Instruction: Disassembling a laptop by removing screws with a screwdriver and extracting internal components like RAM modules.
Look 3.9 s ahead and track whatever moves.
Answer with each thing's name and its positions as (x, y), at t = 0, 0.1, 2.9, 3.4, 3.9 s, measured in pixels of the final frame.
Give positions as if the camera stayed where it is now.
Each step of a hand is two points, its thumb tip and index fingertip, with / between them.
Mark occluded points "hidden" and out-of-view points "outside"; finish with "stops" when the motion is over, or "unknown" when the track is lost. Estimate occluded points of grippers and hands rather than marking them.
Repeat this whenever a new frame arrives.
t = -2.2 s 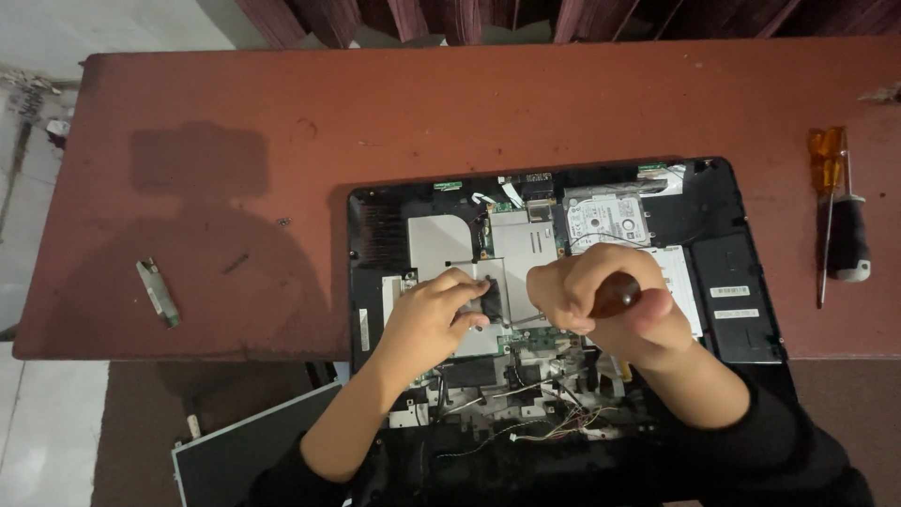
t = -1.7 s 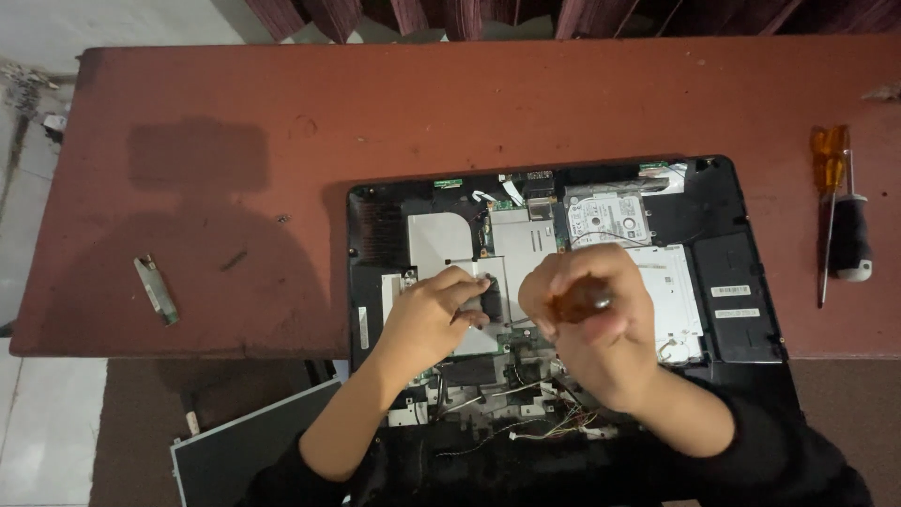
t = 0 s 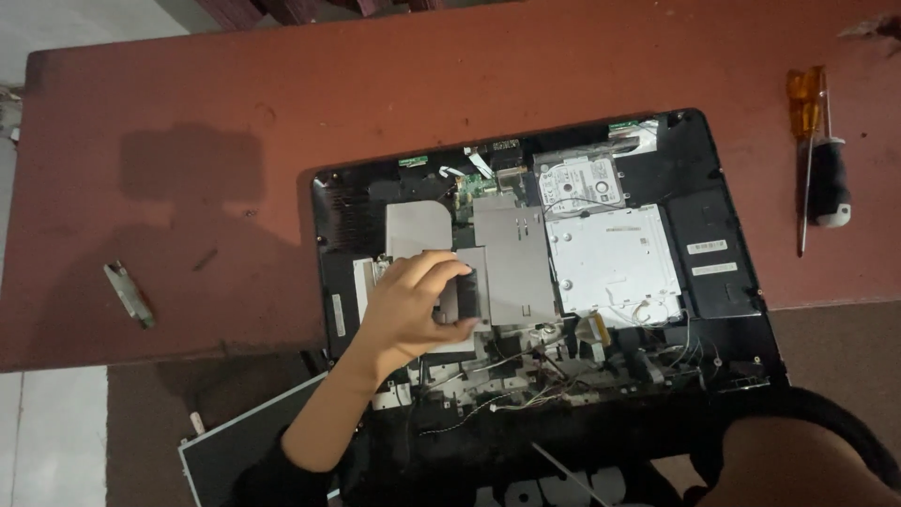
silver metal shield plate: (469, 268) (468, 268) (246, 483) (269, 482) (269, 482)
left hand: (473, 320)/(469, 272) (473, 320)/(469, 271) (303, 466)/(286, 463) (340, 455)/(327, 448) (191, 445)/(136, 462)

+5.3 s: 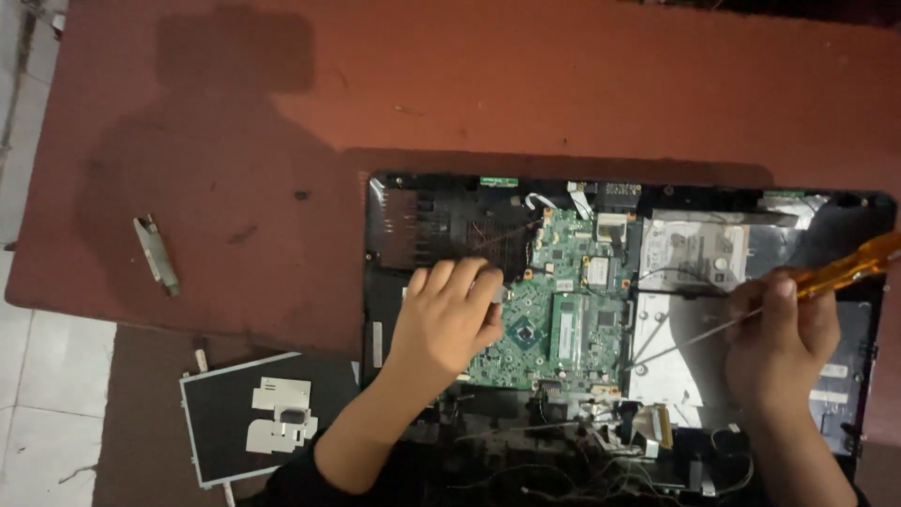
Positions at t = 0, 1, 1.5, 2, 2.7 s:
silver coin cell battery: hidden (498, 295) (497, 295) (505, 296) (472, 263)
left hand: (487, 301)/(492, 285) (498, 311)/(494, 296) (496, 307)/(497, 293) (501, 311)/(505, 296) (478, 287)/(469, 264)

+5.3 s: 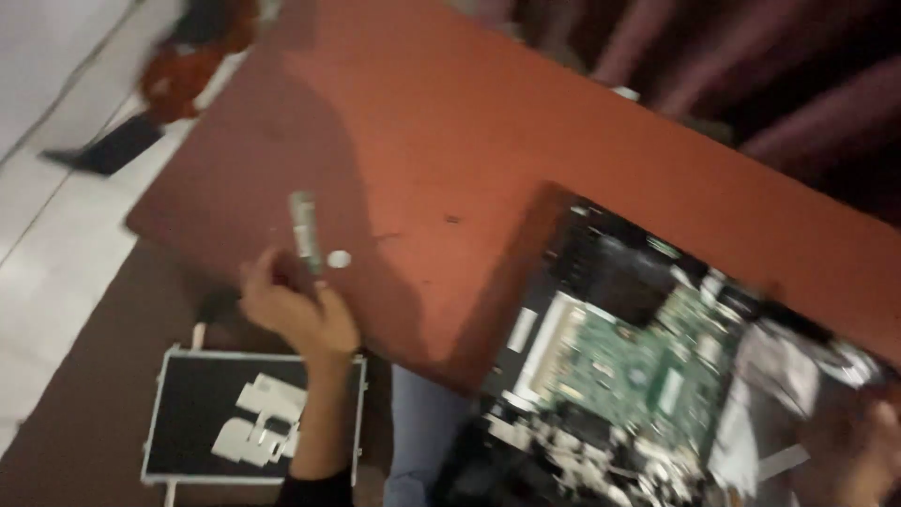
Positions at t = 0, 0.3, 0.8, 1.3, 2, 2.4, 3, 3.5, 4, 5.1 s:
long screwdriver with amber handle: hidden outside (868, 474) (882, 506) (864, 459) outside (863, 503) outside (893, 460) (828, 396)
green RAM module: (667, 389) (667, 389) (667, 389) (667, 389) (667, 389) (671, 398) (669, 398) (675, 393) (727, 376) outside
left hand: (320, 283)/(270, 254) (412, 303)/(374, 274) (688, 397)/(702, 382) (697, 380)/(700, 385) (677, 411)/(705, 369) (663, 435)/(696, 368) (675, 441)/(695, 369) (683, 430)/(701, 367) (761, 440)/(744, 350) outside

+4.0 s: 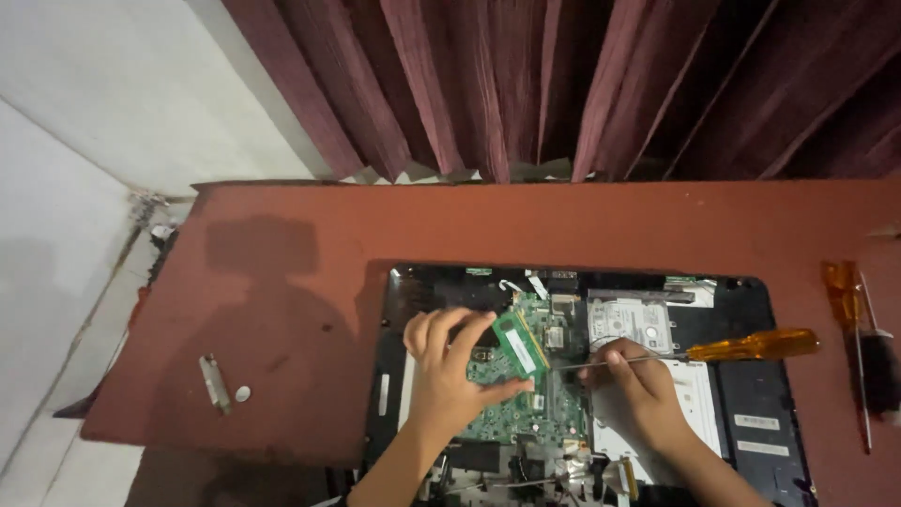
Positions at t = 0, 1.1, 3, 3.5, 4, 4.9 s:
long screwdriver with amber handle: (687, 353) (662, 320) hidden hidden hidden (672, 315)
green RAM module: (520, 345) (418, 492) (240, 352) stops
left hand: (528, 387)/(491, 321) outside (223, 363)/(180, 345) (167, 385)/(158, 355) (179, 380)/(164, 368) (495, 347)/(501, 328)
right hand: (608, 354)/(589, 375) (597, 323)/(585, 338) unknown

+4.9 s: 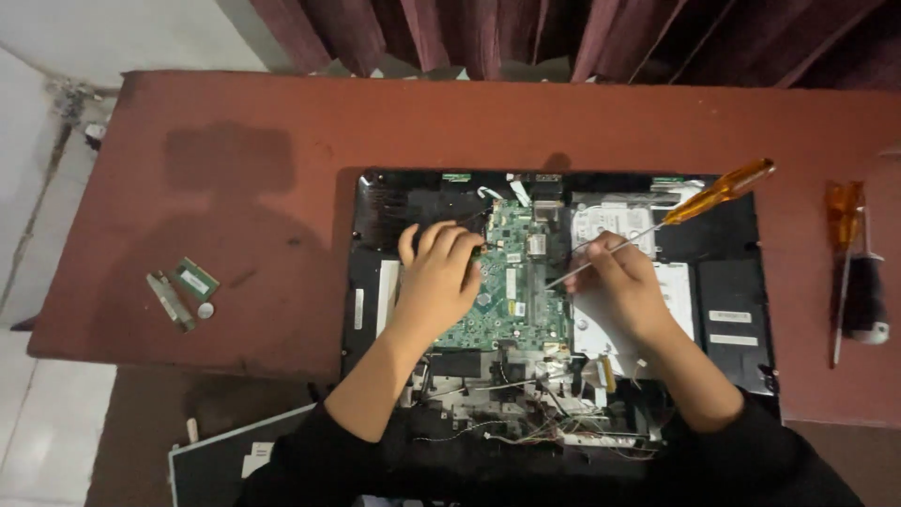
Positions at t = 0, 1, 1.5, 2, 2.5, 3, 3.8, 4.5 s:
long screwdriver with amber handle: (664, 223) (695, 228) (686, 296) (661, 299) (660, 292) (614, 241) (577, 219) (557, 208)
left hand: (477, 263)/(483, 244) (483, 261)/(488, 236) (483, 265)/(485, 240) (485, 267)/(486, 240) (484, 273)/(485, 243) (484, 287)/(482, 248) (595, 224)/(592, 190) (549, 185)/(568, 187)
right hand: (588, 246)/(575, 266) (621, 231)/(601, 240) (590, 261)/(578, 256) (573, 267)/(559, 267) (574, 259)/(557, 260) (565, 263)/(547, 258) (542, 252)/(536, 253) (547, 253)/(531, 257)

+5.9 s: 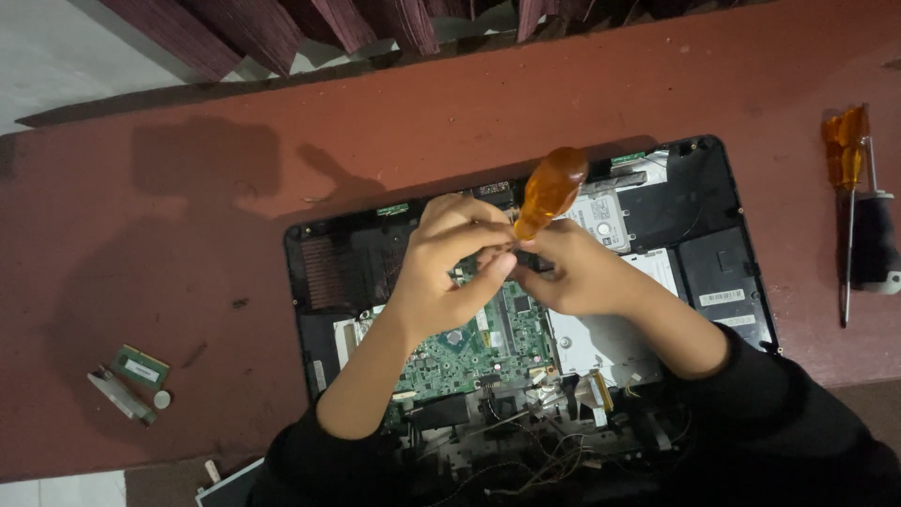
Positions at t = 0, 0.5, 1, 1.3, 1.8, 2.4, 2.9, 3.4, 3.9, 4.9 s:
long screwdriver with amber handle: (528, 225) (515, 232) (526, 247) (525, 236) (521, 250) (517, 249) (507, 251) (460, 251) (475, 225) (528, 240)
left hand: (518, 249)/(512, 255) (532, 268)/(523, 261) (527, 262)/(508, 261) (526, 261)/(513, 258) (535, 279)/(509, 256) (534, 274)/(515, 255) (534, 270)/(514, 261) (536, 259)/(533, 257) (498, 260)/(528, 245) (534, 274)/(514, 254)
right hand: (508, 268)/(483, 262) (509, 271)/(497, 271) (503, 276)/(511, 273) (516, 262)/(508, 276) (507, 271)/(510, 277) (512, 269)/(500, 263) (505, 275)/(497, 253) (489, 295)/(487, 274) (507, 279)/(493, 275) (510, 271)/(513, 275)

